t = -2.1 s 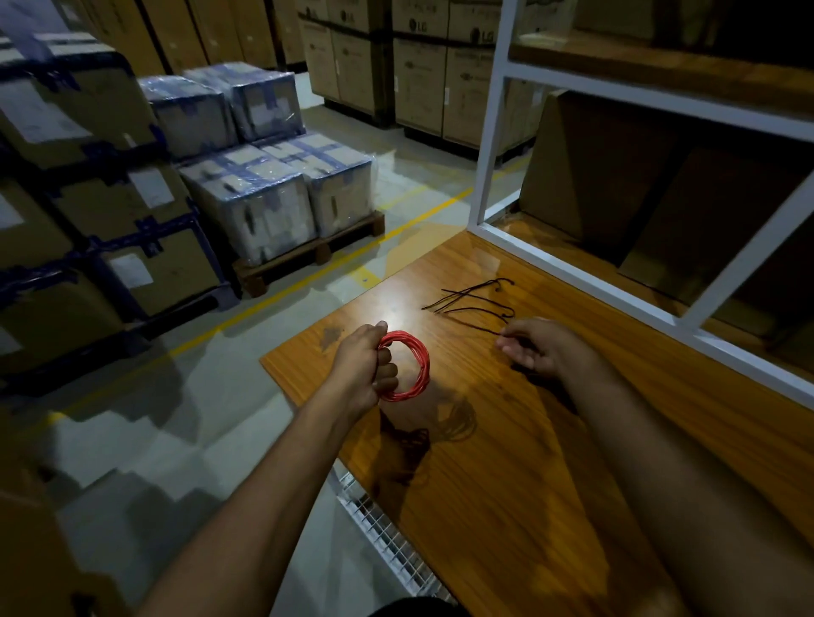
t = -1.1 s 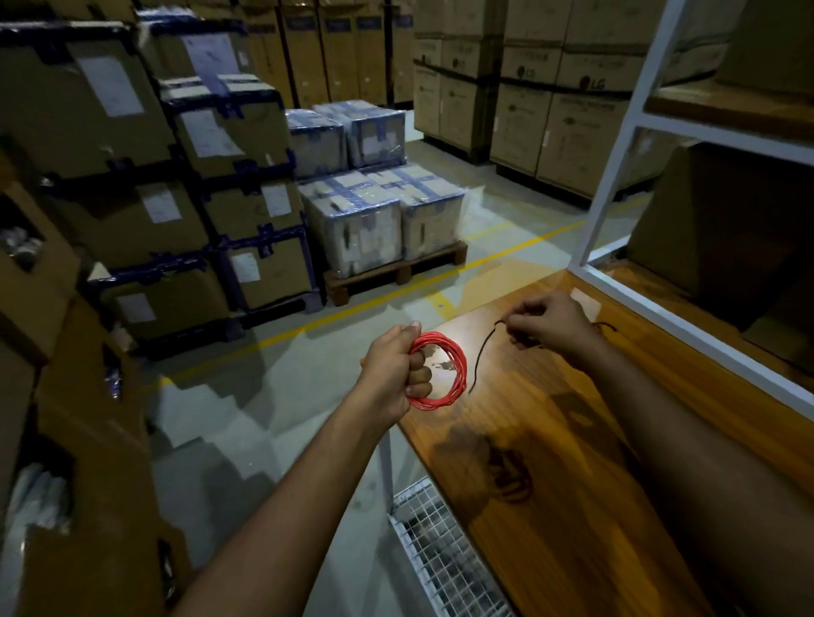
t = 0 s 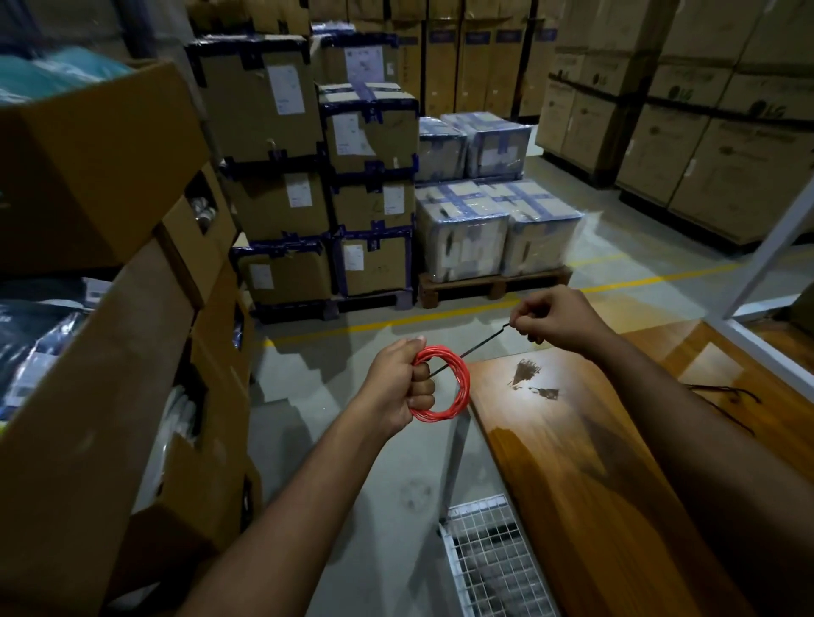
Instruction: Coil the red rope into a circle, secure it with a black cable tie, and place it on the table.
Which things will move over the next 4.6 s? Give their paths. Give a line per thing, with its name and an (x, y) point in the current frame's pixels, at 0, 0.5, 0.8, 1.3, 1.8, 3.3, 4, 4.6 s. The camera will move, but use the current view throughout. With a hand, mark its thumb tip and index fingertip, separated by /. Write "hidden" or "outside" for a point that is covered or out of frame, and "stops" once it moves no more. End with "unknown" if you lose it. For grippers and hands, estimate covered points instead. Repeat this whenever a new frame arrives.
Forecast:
coiled red rope: (439, 383) (457, 397) (464, 407) (454, 410) (459, 427) (478, 470) (465, 465) (455, 444)
black cable tie: (468, 351) (471, 361) (480, 365) (449, 432) (436, 437) (496, 409) (475, 401) (460, 380)
left hand: (423, 343)/(414, 354) (443, 351)/(434, 367) (450, 359)/(433, 383) (444, 363)/(438, 381) (452, 380)/(453, 392) (483, 414)/(488, 448) (472, 413)/(478, 433) (460, 389)/(455, 403)
right hand: (521, 323)/(518, 328) (503, 336)/(494, 339) (486, 356)/(479, 358) (476, 356)/(469, 343) (466, 371)/(457, 362) (513, 400)/(509, 402) (494, 396)/(493, 393) (474, 386)/(474, 372)

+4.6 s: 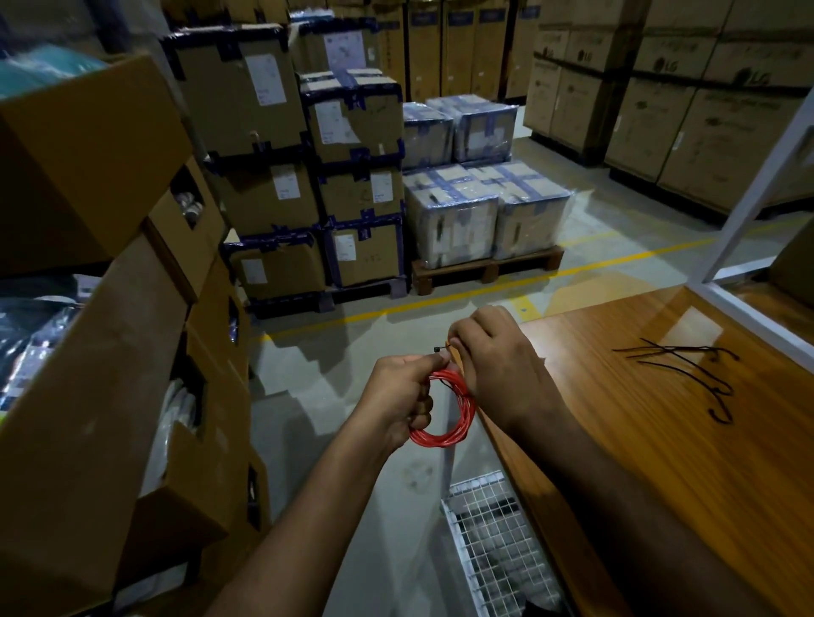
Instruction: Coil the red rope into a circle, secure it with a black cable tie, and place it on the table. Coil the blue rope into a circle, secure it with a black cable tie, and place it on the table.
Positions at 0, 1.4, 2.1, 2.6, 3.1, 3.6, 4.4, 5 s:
coiled red rope: (441, 408) (455, 420) (447, 401) (479, 421) (545, 420) (761, 455) outside outside
black cable tie: (444, 347) (457, 369) (472, 329) (506, 338) (597, 338) outside outside outside
left hand: (444, 356)/(441, 369) (464, 364)/(477, 383) (435, 358)/(441, 373) (467, 372)/(475, 389) (536, 369)/(546, 394) (752, 442)/(732, 431) (779, 489)/(763, 494) outside
right hand: (457, 352)/(456, 339) (461, 331)/(468, 371) (475, 307)/(476, 332) (506, 320)/(506, 342) (599, 322)/(590, 347) (810, 451)/(798, 438) outside unknown

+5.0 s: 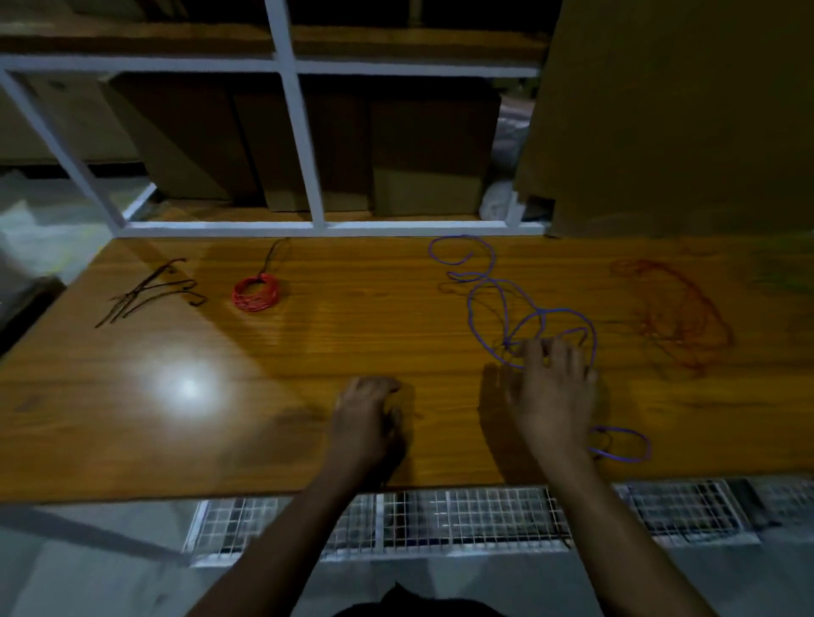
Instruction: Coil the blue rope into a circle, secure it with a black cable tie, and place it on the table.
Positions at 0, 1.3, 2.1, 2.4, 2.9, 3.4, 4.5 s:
blue rope: (515, 318) (501, 340) (485, 385) (483, 379) (246, 394) (161, 338) (188, 361)
left hand: (396, 409)/(399, 386) (384, 482)/(401, 504) outside/(47, 592) outside/(18, 539) (52, 555)/(122, 596) outside outside
right hand: (511, 376)/(530, 356) (519, 465)/(510, 433) outside outside (143, 511)/(252, 517) (265, 586)/(290, 590) (86, 425)/(201, 444)

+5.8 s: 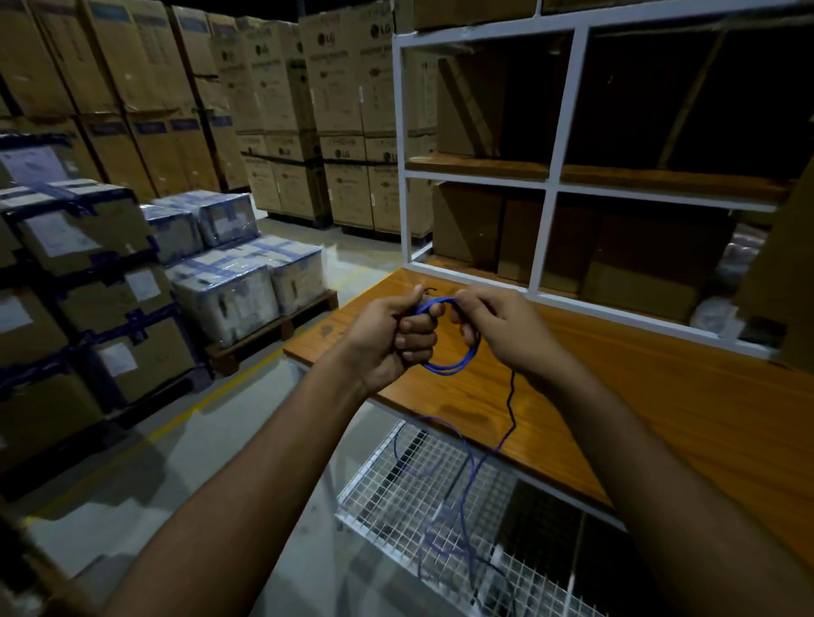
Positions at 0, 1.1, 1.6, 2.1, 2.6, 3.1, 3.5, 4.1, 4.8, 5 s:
blue rope: (446, 335) (442, 321) (467, 353) (448, 325) (423, 289) (446, 335) (477, 366) (445, 309) (459, 316) (466, 339)
left hand: (426, 292)/(435, 313) (419, 293)/(426, 311) (451, 312)/(455, 330) (423, 288)/(425, 307) (396, 257)/(404, 274) (431, 297)/(439, 318) (457, 319)/(466, 344) (420, 279)/(428, 295) (436, 286)/(443, 303) (454, 303)/(463, 322)
right hand: (458, 288)/(450, 316) (453, 369)/(425, 355) (457, 305)/(505, 316) (483, 397)/(475, 394) (485, 412)/(474, 410) (475, 354)/(457, 335) (488, 307)/(518, 327) (486, 384)/(484, 399) (457, 409)/(447, 414) (488, 329)/(480, 327)

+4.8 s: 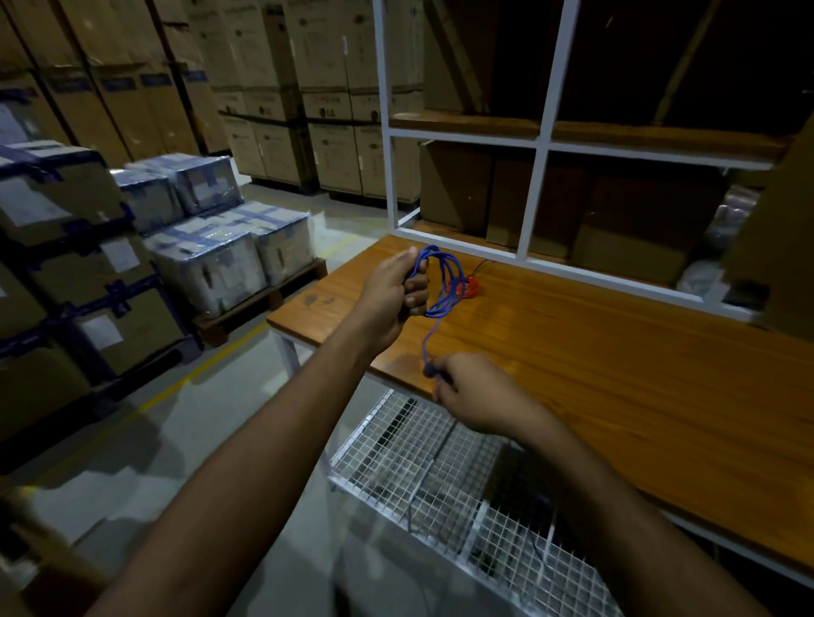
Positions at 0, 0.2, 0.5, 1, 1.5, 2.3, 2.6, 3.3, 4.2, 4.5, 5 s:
blue rope: (439, 282) (446, 306) (463, 316) (421, 287) (438, 320) (426, 311) (439, 313) (466, 354) (439, 322) (446, 326) (444, 333)
left hand: (415, 251)/(422, 269) (434, 269)/(443, 289) (445, 276)/(455, 300) (389, 254)/(397, 271) (418, 279)/(431, 302) (403, 276)/(409, 294) (418, 278)/(426, 299) (449, 308)/(461, 334) (413, 285)/(421, 304) (418, 290)/(429, 307) (410, 301)/(429, 319)
right hand: (437, 376)/(427, 382) (467, 296)/(459, 294) (477, 270)/(485, 295) (475, 375)/(470, 385) (455, 311)/(452, 302) (473, 364)/(457, 371) (463, 395)/(441, 386) (473, 319)/(472, 309) (476, 363)/(475, 350) (472, 371)/(477, 361) (455, 366)/(471, 355)

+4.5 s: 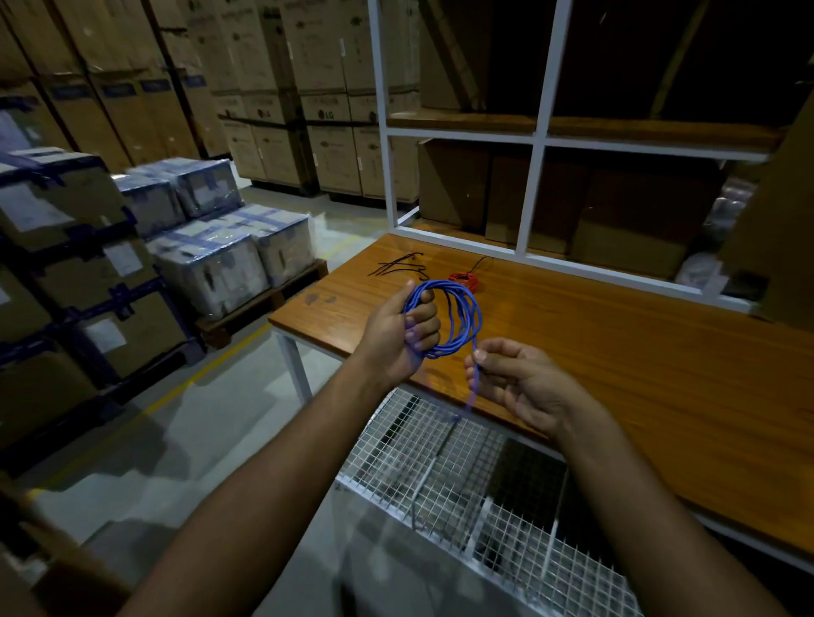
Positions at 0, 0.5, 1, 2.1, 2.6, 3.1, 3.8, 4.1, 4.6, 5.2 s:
blue rope: (444, 319) (442, 326) (444, 333) (455, 347) (455, 355) (458, 349) (465, 351) (459, 360) (451, 367) (491, 362)
left hand: (417, 284)/(427, 301) (409, 296)/(427, 312) (412, 312)/(428, 326) (426, 309)/(442, 331) (434, 316)/(441, 338) (436, 310)/(447, 331) (444, 313)/(457, 336) (434, 321)/(447, 344) (429, 323)/(439, 350) (472, 328)/(484, 346)
right hand: (471, 362)/(475, 352) (454, 358)/(470, 347) (441, 365)/(451, 364) (464, 308)/(464, 312) (478, 331)/(473, 326) (467, 341)/(462, 315) (483, 350)/(483, 321) (471, 352)/(461, 337) (463, 344)/(462, 365) (509, 318)/(507, 342)

